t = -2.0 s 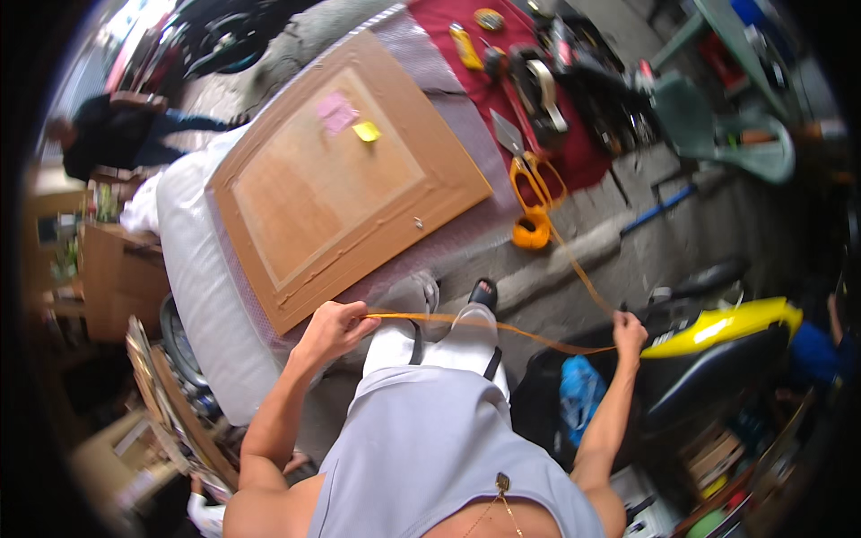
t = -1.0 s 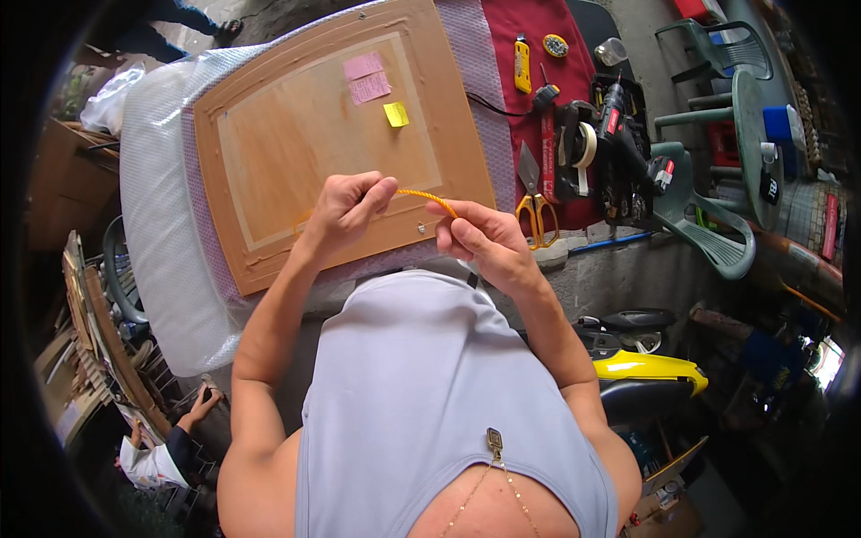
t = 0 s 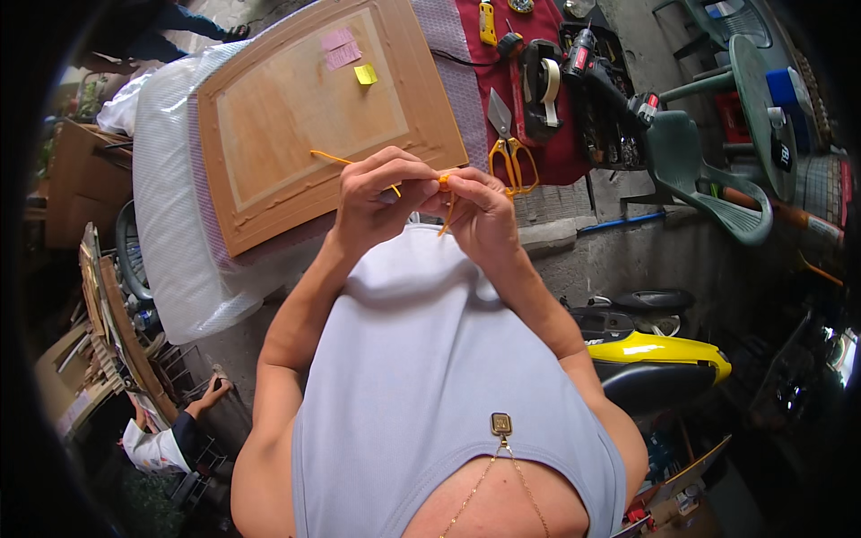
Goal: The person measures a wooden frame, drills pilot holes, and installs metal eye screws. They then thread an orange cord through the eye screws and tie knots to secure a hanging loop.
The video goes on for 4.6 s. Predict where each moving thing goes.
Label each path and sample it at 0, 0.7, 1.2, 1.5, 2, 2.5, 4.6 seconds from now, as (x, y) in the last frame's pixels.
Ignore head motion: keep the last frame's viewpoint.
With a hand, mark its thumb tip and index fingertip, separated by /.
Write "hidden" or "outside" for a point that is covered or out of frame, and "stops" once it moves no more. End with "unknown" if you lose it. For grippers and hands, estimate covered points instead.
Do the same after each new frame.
orange cord: (443, 183) (446, 209) (452, 173) (453, 184) (470, 205) (383, 223) (369, 72)
left hand: (431, 184)/(433, 176) (445, 215)/(446, 207) (444, 191)/(449, 169) (441, 192)/(443, 182) (348, 190)/(354, 211) (351, 79)/(331, 57) (349, 10)/(351, 6)
right hand: (455, 181)/(440, 178) (459, 185)/(454, 215) (486, 158)/(468, 175) (494, 157)/(470, 190) (815, 189)/(817, 197) (366, 93)/(374, 95) (355, 10)/(359, 14)

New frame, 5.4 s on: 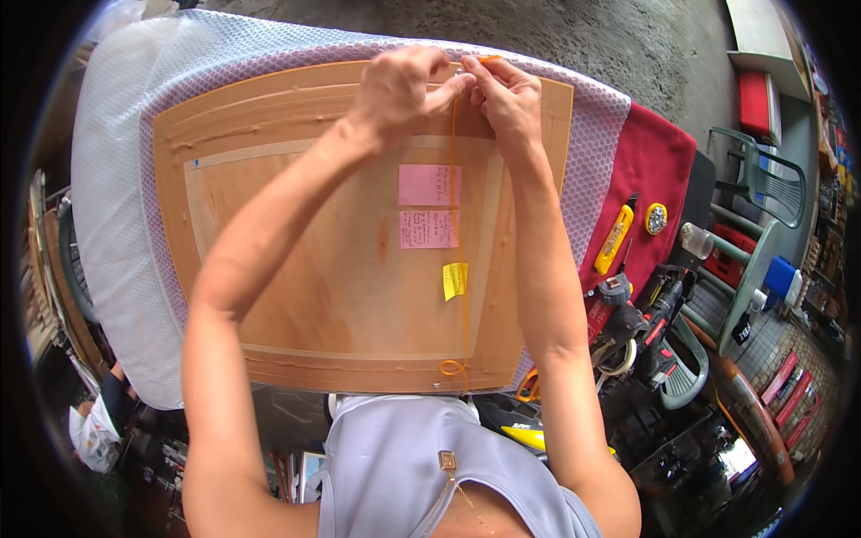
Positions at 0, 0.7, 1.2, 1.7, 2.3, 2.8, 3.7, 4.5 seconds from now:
orange cord: (459, 262) (475, 235) (426, 251) (426, 248) (433, 249) (439, 248) (430, 245) (398, 245)
left hand: (462, 77)/(451, 56) (455, 89)/(458, 90) (458, 70)/(446, 89) (456, 70)/(450, 91) (451, 78)/(447, 81) (461, 73)/(458, 72) (442, 58)/(439, 54) (427, 63)/(425, 72)
right hand: (467, 60)/(463, 66) (495, 54)/(495, 50) (480, 72)/(474, 69) (455, 87)/(464, 98) (461, 66)/(462, 65) (455, 50)/(458, 46) (463, 53)/(465, 47) (462, 53)/(459, 46)

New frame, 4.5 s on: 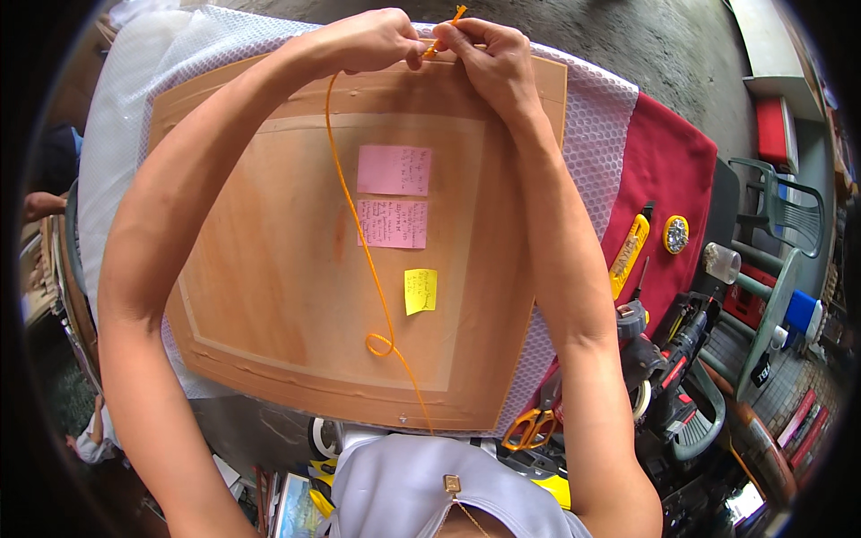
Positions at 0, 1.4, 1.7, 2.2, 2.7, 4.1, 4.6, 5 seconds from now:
left hand: (411, 49)/(411, 60) (423, 48)/(423, 45) (429, 53)/(430, 47) (430, 52)/(425, 48) (422, 55)/(425, 44) (416, 65)/(404, 62) (404, 45)/(393, 66) (409, 50)/(401, 56)
right hand: (442, 31)/(443, 29) (439, 42)/(443, 43) (451, 46)/(439, 46) (442, 32)/(429, 10) (449, 36)/(404, 13) (445, 63)/(435, 11) (435, 61)/(430, 54) (436, 50)/(435, 47)

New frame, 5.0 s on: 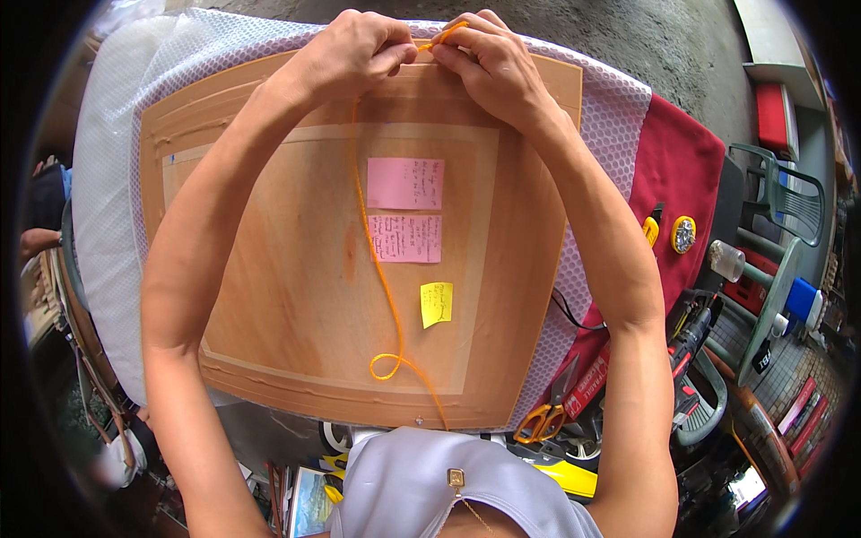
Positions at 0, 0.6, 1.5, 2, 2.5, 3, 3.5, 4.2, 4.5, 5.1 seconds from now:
orange cord: (374, 256) (375, 250) (386, 254) (380, 259) (365, 262) (361, 271) (371, 273) (364, 257) (379, 258) (406, 257)
left hand: (410, 51)/(401, 56) (411, 41)/(422, 28) (413, 48)/(420, 33) (413, 55)/(421, 40) (405, 68)/(416, 56) (413, 61)/(419, 44) (395, 70)/(402, 44) (397, 61)/(402, 78) (402, 56)/(403, 63) (401, 61)/(406, 65)
right hand: (439, 51)/(438, 47) (438, 48)/(438, 45) (432, 38)/(434, 33) (440, 49)/(426, 37) (438, 70)/outside (454, 55)/(445, 31) (510, 395)/(563, 392) (420, 63)/(422, 54) (431, 60)/(433, 60) (419, 50)/(414, 37)

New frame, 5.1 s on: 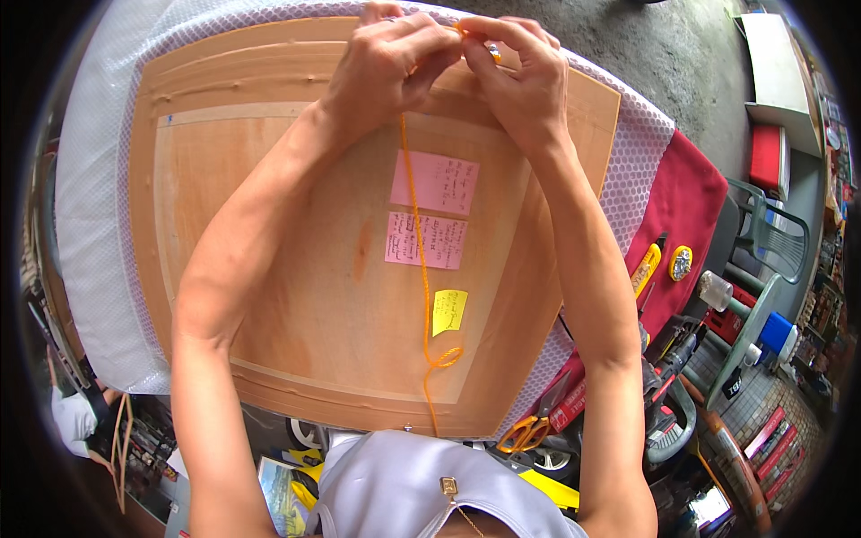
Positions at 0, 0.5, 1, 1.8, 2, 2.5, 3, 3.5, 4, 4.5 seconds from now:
orange cord: (422, 260) (422, 264) (413, 276) (363, 263) (365, 265) (395, 319) (424, 378) (493, 326) (514, 297) (513, 291)
left hand: (449, 51)/(452, 56) (439, 62)/(444, 66) (449, 74)/(456, 77) (417, 30)/(401, 39) (417, 32)/(402, 47) (394, 238)/(407, 249) (417, 431)/(423, 430) (412, 407)/(410, 402) (408, 404)/(406, 403) (406, 402)/(404, 403)
right hand: (471, 43)/(469, 29) (466, 59)/(464, 49) (540, 102)/(565, 63) outside (587, 452)/(596, 443) (594, 426)/(585, 418) (431, 371)/(426, 358) (510, 288)/(528, 273) (527, 260)/(568, 210) (524, 259)/(565, 204)

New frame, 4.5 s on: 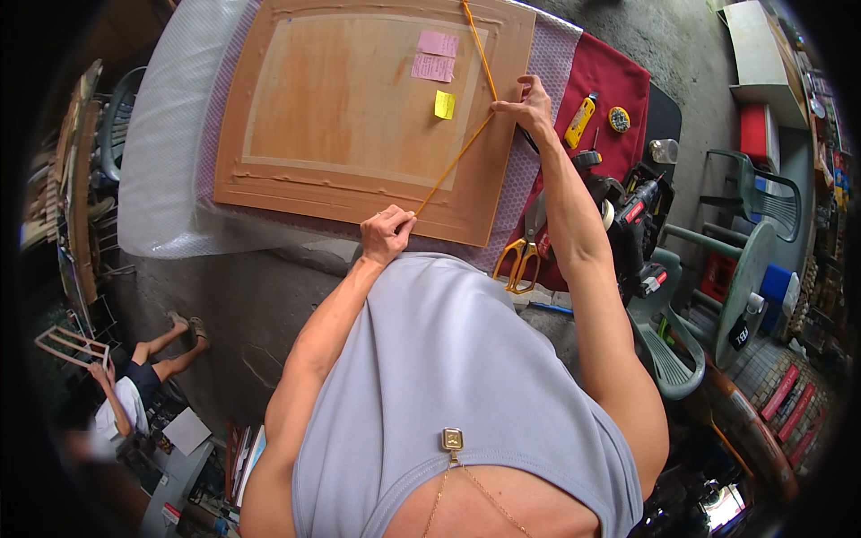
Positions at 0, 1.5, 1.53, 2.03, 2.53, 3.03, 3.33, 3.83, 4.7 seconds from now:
orange cord: (488, 118) (391, 211) (394, 196) (431, 185) (475, 121) (394, 159) (401, 155) (420, 138) (408, 133)
orange-handled scissors: (526, 243) (526, 243) (526, 243) (526, 243) (526, 243) (526, 243) (522, 232) (456, 285) (453, 254)
left hand: (412, 219)/(410, 218) (360, 235)/(350, 221) (369, 250)/(366, 244) (437, 203)/(450, 201) (451, 154)/(464, 160) (394, 170)/(403, 178) (407, 182)/(403, 193) (441, 169)/(439, 177) (441, 193)/(440, 189)
right hand: (495, 105)/(520, 81) (371, 262)/(378, 260) (369, 266)/(377, 265) (459, 224)/(466, 209) (448, 170)/(450, 156) (584, 224)/(576, 218) (510, 254)/(529, 246) (468, 333)/(423, 265) (480, 273)/(428, 243)

